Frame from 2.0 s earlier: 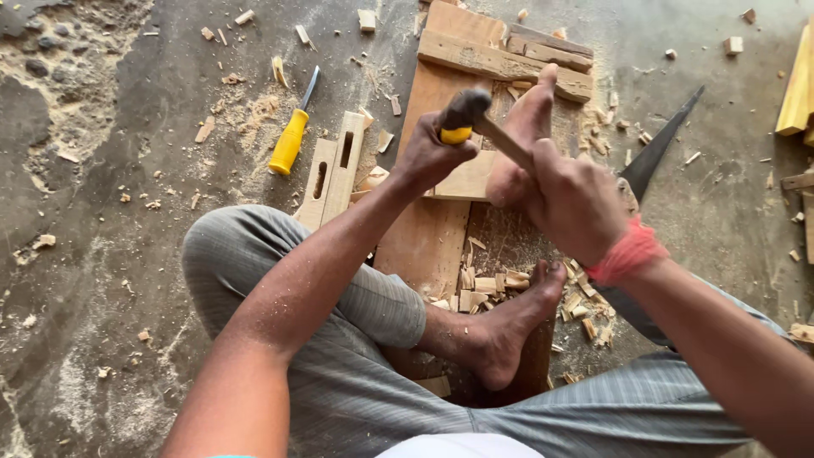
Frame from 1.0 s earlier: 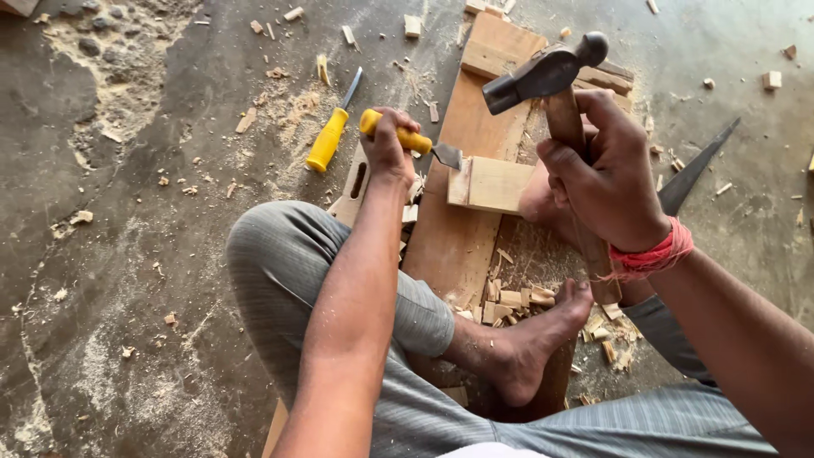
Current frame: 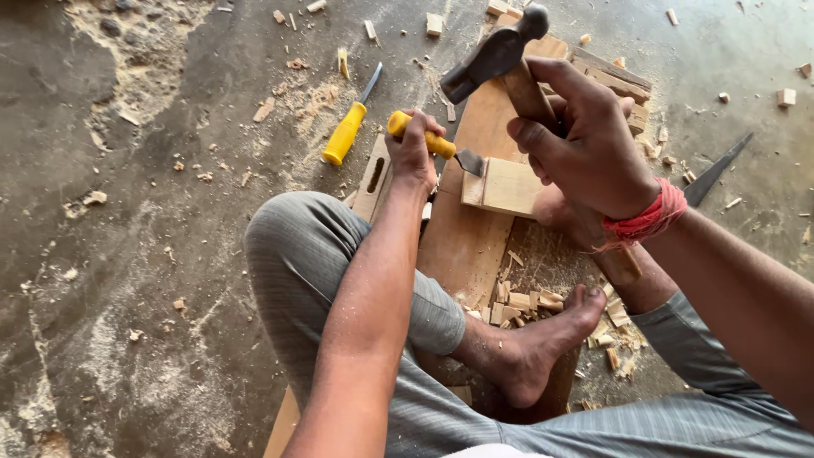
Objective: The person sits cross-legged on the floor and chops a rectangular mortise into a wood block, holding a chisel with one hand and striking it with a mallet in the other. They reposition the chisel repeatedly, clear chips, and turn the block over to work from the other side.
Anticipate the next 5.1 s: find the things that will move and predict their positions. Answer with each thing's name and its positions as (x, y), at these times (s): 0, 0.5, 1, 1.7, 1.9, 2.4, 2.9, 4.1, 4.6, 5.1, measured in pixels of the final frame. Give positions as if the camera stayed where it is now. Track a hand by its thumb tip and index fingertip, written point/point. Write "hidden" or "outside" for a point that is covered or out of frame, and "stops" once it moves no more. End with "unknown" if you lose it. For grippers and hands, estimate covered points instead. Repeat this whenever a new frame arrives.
wide chisel with yellow handle: (432, 141) (437, 140) (448, 137) (444, 137) (444, 138) (450, 137) (443, 147) (464, 158) (455, 140) (464, 140)
ball-peen hammer with wooden handle: (541, 121) (434, 50) (477, 70) (492, 85) (459, 54) (447, 59) (493, 88) (512, 107) (518, 94) (490, 81)
left hand: (429, 108)/(420, 107) (439, 107)/(431, 107) (447, 100)/(445, 96) (442, 103)/(432, 99) (443, 106)/(434, 102) (453, 103)/(444, 101) (438, 113)/(426, 110) (462, 123)/(459, 118) (454, 110)/(447, 109) (459, 103)/(458, 99)
right hand: (514, 129)/(511, 71) (431, 72)/(388, 47) (416, 82)/(388, 80) (455, 81)/(417, 39) (430, 63)/(407, 27) (422, 63)/(386, 48) (447, 90)/(423, 50) (443, 110)/(418, 97) (474, 87)/(450, 59) (436, 71)/(422, 52)

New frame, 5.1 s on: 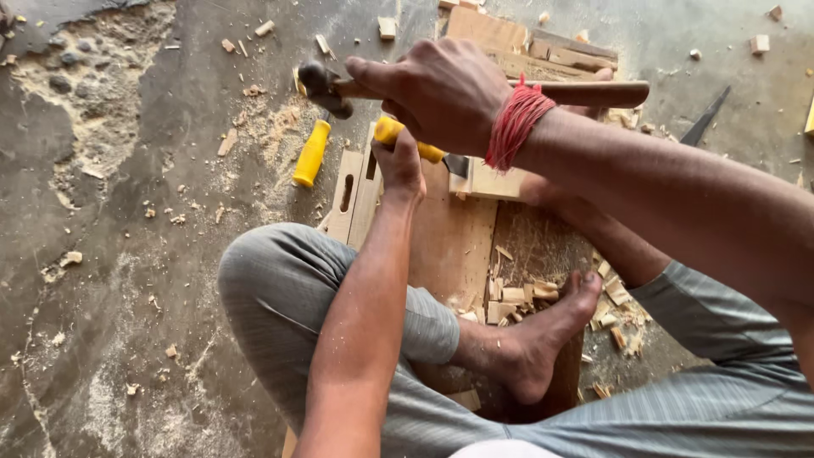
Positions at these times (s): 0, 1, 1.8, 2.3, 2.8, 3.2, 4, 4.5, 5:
wide chisel with yellow handle: (424, 149) (445, 138) (493, 158) (381, 113) (396, 109) (391, 110) (393, 103) (399, 109) (407, 117)
ball-peen hammer with wooden handle: (432, 90) (576, 184) (533, 359) (496, 357) stops
pale rectangular wood block with tenon ends: (515, 182) (515, 182) (515, 182) (515, 182) (531, 173) (540, 173) (557, 154) (494, 191) (499, 199)
left hand: (412, 112)/(411, 108) (451, 118)/(447, 113) (513, 143)/(510, 138) (408, 101)/(394, 96) (420, 111)/(403, 108) (416, 111)/(400, 110) (417, 100)/(399, 99) (425, 105)/(405, 105) (435, 111)/(415, 108)
right hand: (372, 90)/(353, 73) (561, 189)/(549, 170) (539, 322)/(544, 309) (479, 208)/(481, 198) (479, 163)/(527, 127) (476, 206)/(496, 191) (585, 200)/(595, 148) (575, 206)/(574, 197) (482, 230)/(493, 180)

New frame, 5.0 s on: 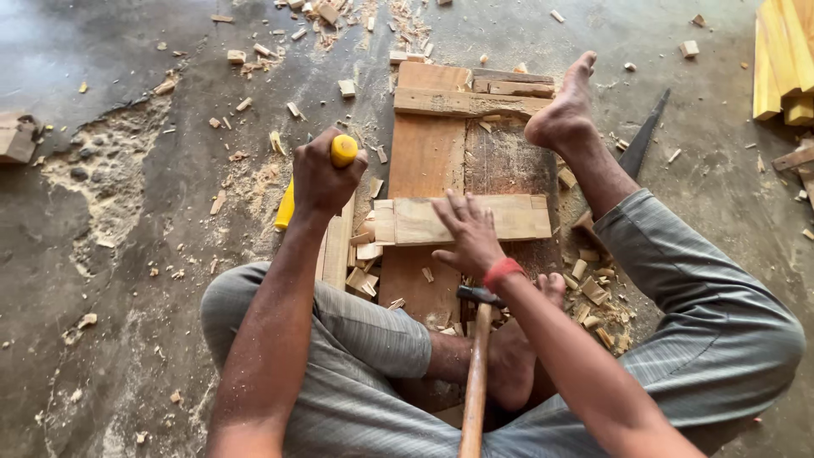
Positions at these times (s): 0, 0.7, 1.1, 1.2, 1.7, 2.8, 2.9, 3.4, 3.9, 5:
wide chisel with yellow handle: (341, 156) (335, 157) (343, 162) (347, 163) (421, 156) (435, 165) (435, 165) (434, 161) (434, 158) (440, 157)
ball-peen hammer with wooden handle: (477, 360) (477, 360) (477, 360) (477, 360) (477, 360) (470, 350) (471, 349) (471, 349) (471, 348) (541, 252)
pale rectangular wood block with tenon ends: (462, 219) (495, 215) (484, 217) (486, 216) (491, 204) stops
left hand: (363, 149)/(347, 149) (365, 145)/(350, 148) (382, 154)/(373, 147) (387, 158)/(378, 146) (451, 158)/(448, 154) (460, 169)/(463, 163) (460, 169)/(462, 163) (458, 166)/(460, 161) stops
right hand: (438, 246)/(440, 200) (465, 257)/(456, 223) (456, 267)/(458, 230) (449, 271)/(458, 233) (473, 298)/(493, 282) (466, 296)/(476, 262) (466, 296)/(476, 261) (466, 295)/(475, 261) (466, 295)/(476, 261) (519, 219)/(547, 158)

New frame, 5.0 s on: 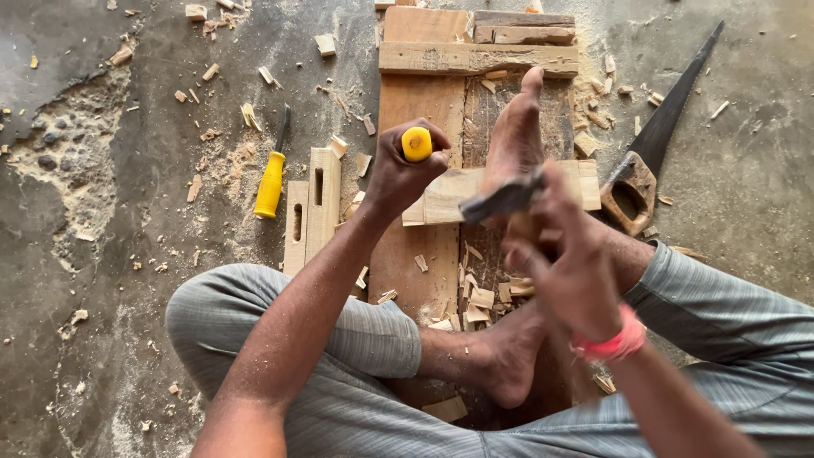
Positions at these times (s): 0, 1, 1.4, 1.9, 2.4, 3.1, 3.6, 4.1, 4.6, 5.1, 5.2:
wide chisel with yellow handle: (417, 150) (418, 149) (420, 152) (414, 150) (420, 151) (423, 165) (428, 166) (422, 170) (423, 168) (420, 171) (421, 176)
ball-peen hammer with wooden handle: (541, 261) (575, 78) (563, 201) (564, 314) (549, 316) (546, 316) (553, 244) (509, 168) (534, 127) (558, 211) (555, 215)
left hand: (446, 156)/(445, 153) (447, 159)/(444, 156) (448, 159)/(444, 157) (443, 156)/(440, 156) (448, 158)/(445, 158) (451, 174)/(447, 173) (453, 177)/(450, 175) (452, 178)/(447, 178) (448, 178)/(443, 174) (448, 181)/(444, 178) (449, 187)/(446, 185)
right hand: (510, 233)/(545, 160) (493, 80)/(480, 48) (523, 207)/(520, 185) (541, 312)/(535, 289) (530, 313)/(528, 283) (530, 314)/(526, 283) (529, 250)/(527, 220) (475, 162)/(464, 117) (489, 142)/(487, 88) (529, 235)/(524, 202) (536, 242)/(524, 204)

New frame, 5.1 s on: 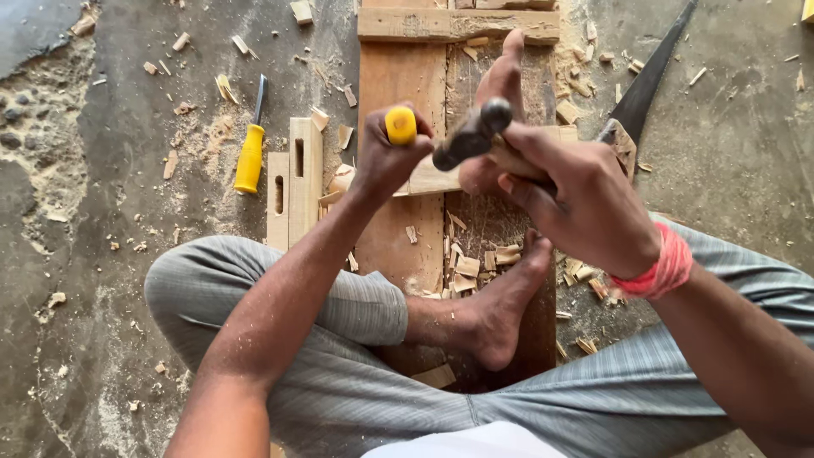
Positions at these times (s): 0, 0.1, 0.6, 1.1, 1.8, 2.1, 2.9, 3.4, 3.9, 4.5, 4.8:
wide chisel with yellow handle: (401, 131) (402, 136) (405, 135) (409, 146) (406, 158) (403, 160) (379, 120) (382, 118) (394, 111) stops
ball-peen hammer with wooden handle: (541, 176) (540, 181) (560, 141) (500, 144) (568, 130) (656, 73) (521, 307) (517, 299) (462, 108) (484, 100) (751, 82)
left hand: (429, 141)/(425, 138) (430, 146)/(427, 144) (434, 146)/(428, 144) (434, 151)/(430, 149) (432, 168)/(428, 165) (431, 170)/(428, 167) (404, 123)/(406, 116) (411, 122)/(412, 115) (423, 122)/(419, 119) stops
right hand: (508, 183)/(503, 147) (516, 190)/(502, 149) (512, 143)/(517, 121) (507, 124)/(496, 84) (482, 123)/(546, 50) (515, 52)/(521, 58) (492, 291)/(494, 284) (489, 288)/(486, 270) (498, 100)/(499, 22) (449, 118)/(513, 47) (459, 89)/(508, 39)

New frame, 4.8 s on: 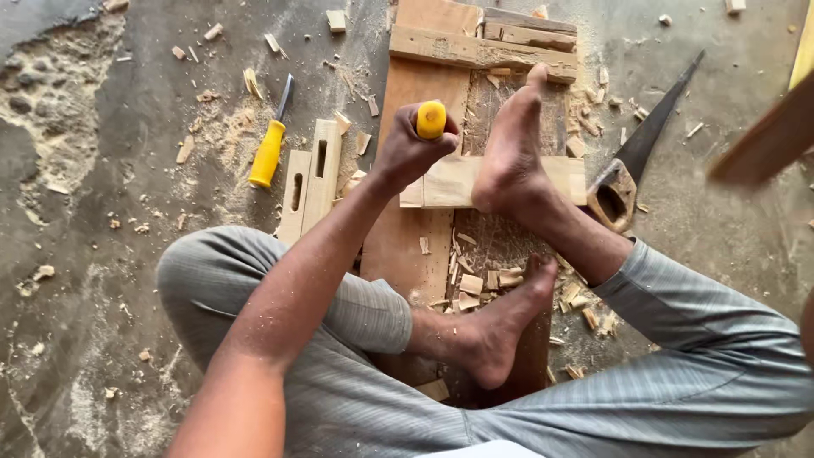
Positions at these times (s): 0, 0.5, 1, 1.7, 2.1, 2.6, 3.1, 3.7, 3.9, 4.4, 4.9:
wide chisel with yellow handle: (430, 126) (428, 117) (427, 119) (422, 125) (426, 141) (430, 144) (431, 142) (423, 156) (415, 139) (422, 142) (432, 160)
ball-peen hammer with wooden handle: (769, 140) (584, 40) (522, 124) (572, 205) (722, 114) (754, 164) (556, 65) (540, 185) (563, 212) (559, 231) (579, 191)
left hand: (456, 140)/(452, 137) (454, 133)/(451, 131) (455, 136)/(450, 133) (450, 135)/(450, 131) (453, 157)/(451, 151) (456, 160)/(452, 156) (456, 157)/(450, 146) (450, 170)/(446, 159) (442, 154)/(442, 146) (449, 158)/(450, 149) (459, 175)/(458, 171)
right hand: (501, 113)/(546, 73) (504, 114)/(582, 32) (519, 147)/(515, 90) (578, 237)/(573, 192) (655, 131)/(686, 52) (517, 101)/(561, 58) (527, 101)/(547, 65) (543, 220)/(557, 218) (564, 256)/(575, 253) (562, 279)/(569, 269) (588, 245)/(588, 246)

